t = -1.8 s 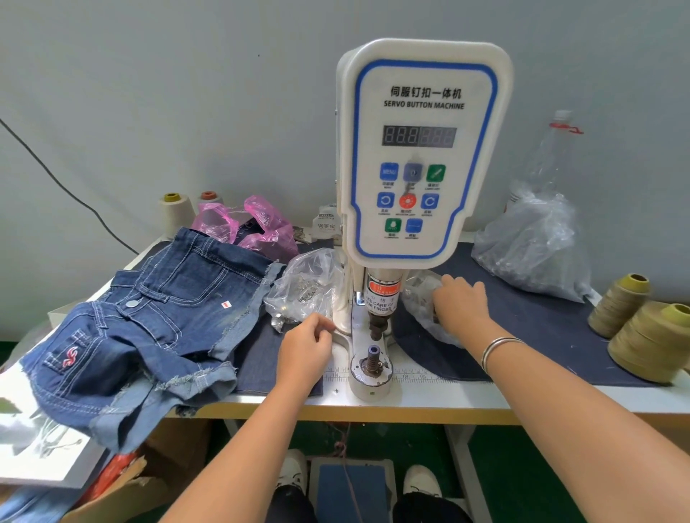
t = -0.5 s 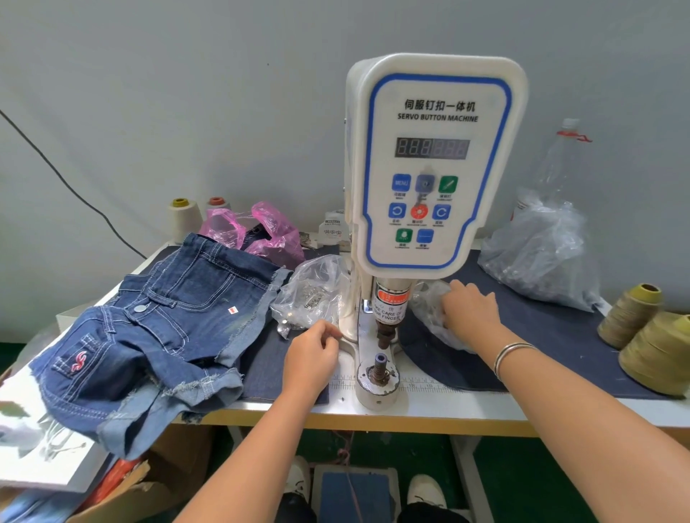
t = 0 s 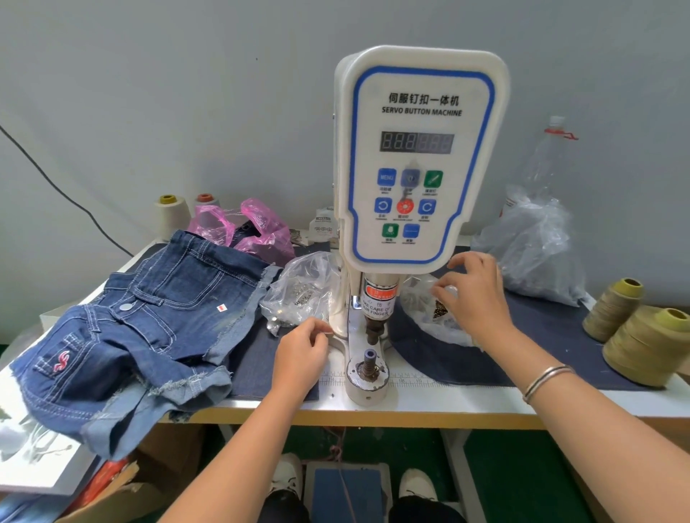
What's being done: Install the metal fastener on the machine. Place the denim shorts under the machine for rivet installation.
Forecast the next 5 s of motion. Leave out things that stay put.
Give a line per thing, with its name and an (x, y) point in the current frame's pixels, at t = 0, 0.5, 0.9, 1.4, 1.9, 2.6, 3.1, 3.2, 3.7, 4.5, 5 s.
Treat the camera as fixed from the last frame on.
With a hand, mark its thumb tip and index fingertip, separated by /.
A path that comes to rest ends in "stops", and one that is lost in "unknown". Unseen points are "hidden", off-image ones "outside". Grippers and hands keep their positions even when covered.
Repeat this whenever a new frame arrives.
denim shorts with red-and-white sticker: (146, 329) (146, 329) (146, 329) (146, 329) (146, 329) (140, 330) (133, 332) (133, 341) (151, 330) (296, 427) (328, 438)
small metal rivet cap: hidden (384, 337) (379, 340) (374, 347) (373, 346) hidden hidden hidden hidden hidden hidden
left hand: (319, 335)/(334, 333) (378, 341)/(379, 347) (375, 339)/(379, 344) (369, 343)/(381, 343) (369, 346)/(382, 343) (251, 319)/(224, 294) (197, 307)/(202, 304) (199, 319)/(205, 318) (138, 283)/(130, 286) (315, 349)/(302, 357) (379, 385)/(358, 376)
right hand: (436, 287)/(440, 288) (380, 332)/(383, 338) (379, 334)/(377, 340) (369, 348)/(366, 339) (370, 343)/(369, 335) (344, 401)/(334, 403) (258, 328)/(260, 316) (250, 294)/(238, 303) (219, 309)/(203, 316) (381, 458)/(393, 475) (352, 402)/(353, 400)

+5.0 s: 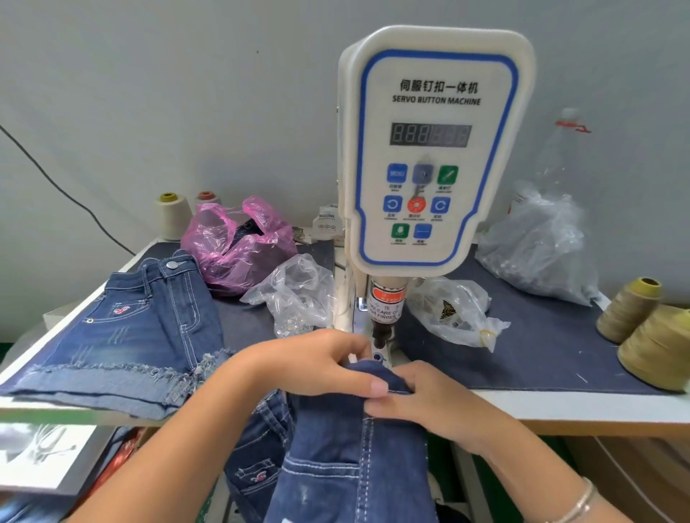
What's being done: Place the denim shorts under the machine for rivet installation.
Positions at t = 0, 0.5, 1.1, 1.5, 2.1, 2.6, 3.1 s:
denim shorts with red-and-white sticker: (334, 453) (371, 433) (384, 419) (386, 416) (389, 423) stops
left hand: (387, 392)/(365, 382) (356, 384)/(365, 378) (355, 353)/(359, 352) (367, 346)/(365, 323) (365, 347)/(374, 336) stops
right hand: (359, 411)/(359, 407) (401, 356)/(381, 347) (409, 349)/(397, 348) (426, 370)/(407, 347) (425, 363)/(407, 339) stops

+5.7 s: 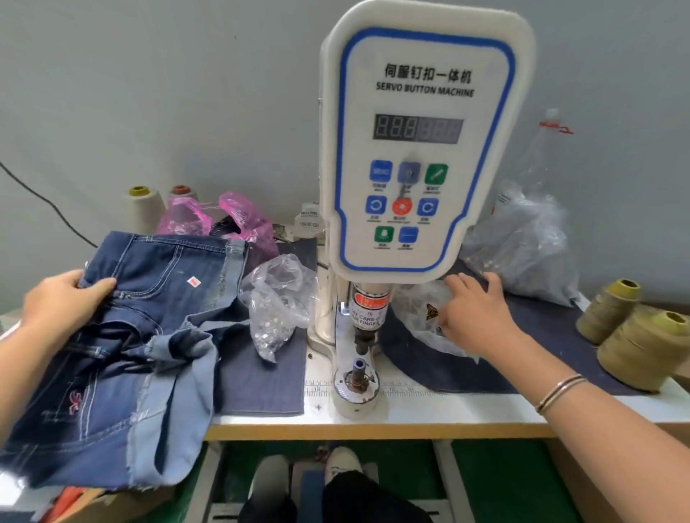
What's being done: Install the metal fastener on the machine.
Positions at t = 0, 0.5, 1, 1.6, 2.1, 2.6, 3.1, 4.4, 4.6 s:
left hand: (119, 275)/(102, 288) (183, 273)/(169, 250) (321, 334)/(334, 324) (312, 347)/(329, 329) (312, 347)/(330, 328) (286, 313)/(299, 291) (259, 307)/(267, 314) (264, 314)/(265, 325) (284, 301)/(280, 314)
right hand: (443, 316)/(441, 318) (442, 322)/(444, 331) (365, 362)/(360, 371) (359, 356)/(356, 367) (368, 352)/(353, 358) (410, 327)/(395, 325) (406, 339)/(395, 339) stops

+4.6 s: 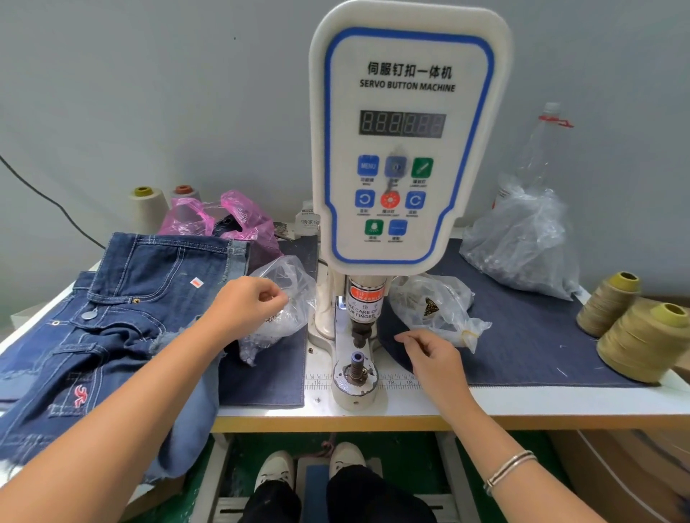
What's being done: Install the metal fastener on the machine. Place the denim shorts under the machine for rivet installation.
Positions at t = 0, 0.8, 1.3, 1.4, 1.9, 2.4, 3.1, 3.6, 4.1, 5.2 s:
denim shorts with red-and-white sticker: (124, 350) (124, 350) (124, 350) (124, 350) (124, 350) (124, 350) (137, 353) (152, 346) (164, 393) (277, 428)
small metal rivet tack: (287, 295) (356, 353) (359, 352) (359, 353) (358, 353) hidden hidden hidden hidden hidden
left hand: (284, 296)/(280, 309) (354, 355)/(351, 361) (360, 352)/(350, 360) (361, 352)/(351, 359) (361, 345)/(358, 346) (287, 294)/(299, 287) (113, 255)/(107, 286) (167, 216)/(186, 227) (185, 259)/(198, 267) (313, 342)/(289, 351)
right hand: (405, 336)/(393, 334) (358, 359)/(354, 352) (391, 346)/(387, 346) (404, 343)/(398, 341) (408, 341)/(400, 341) (413, 341)/(405, 340) (410, 347)/(401, 350) (346, 395)/(368, 420) (270, 358)/(265, 276) (355, 397)/(329, 379)

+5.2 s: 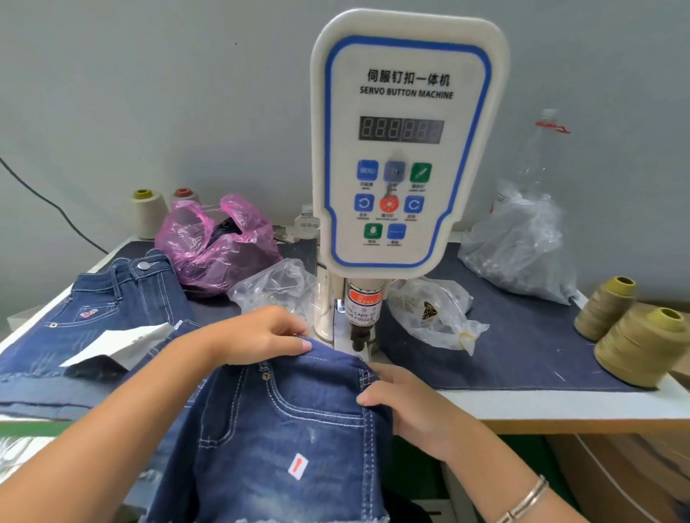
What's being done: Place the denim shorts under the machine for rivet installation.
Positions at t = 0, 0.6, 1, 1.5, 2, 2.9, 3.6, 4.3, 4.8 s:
denim shorts with red-and-white sticker: (275, 431) (292, 415) (285, 409) (284, 408) (290, 410) (280, 413) (276, 421) stops
left hand: (312, 345)/(288, 354) (329, 311)/(329, 315) (320, 308)/(314, 315) (321, 312)/(310, 319) (325, 300)/(313, 316) (327, 338)/(329, 347) (328, 363)/(323, 372) stops
right hand: (354, 400)/(327, 383) (372, 351)/(355, 335) (361, 336)/(360, 311) (365, 330)/(362, 316) (370, 333)/(369, 313) (367, 333)/(361, 317) (371, 360)/(355, 320) stops

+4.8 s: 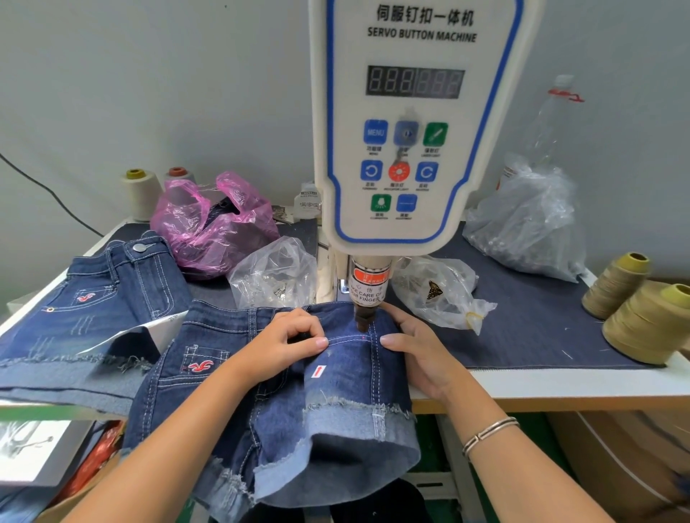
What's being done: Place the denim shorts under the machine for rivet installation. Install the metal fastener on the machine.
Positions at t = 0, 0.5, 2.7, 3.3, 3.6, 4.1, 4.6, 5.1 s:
denim shorts with red-and-white sticker: (278, 404) (278, 405) (189, 305) (210, 323) (208, 323) (208, 326) (209, 327) (193, 322)
left hand: (332, 342)/(323, 353) (329, 340)/(320, 351) (114, 194)/(109, 205) (176, 296)/(180, 294) (176, 295)/(179, 293) (173, 296)/(177, 294) (181, 299)/(186, 279) (317, 326)/(321, 304)
right hand: (374, 341)/(359, 305) (375, 341)/(360, 306) (429, 282)/(428, 284) (439, 288)/(434, 284) (438, 289)/(434, 290) (434, 282)/(434, 290) (438, 278)/(433, 298) (386, 311)/(387, 322)

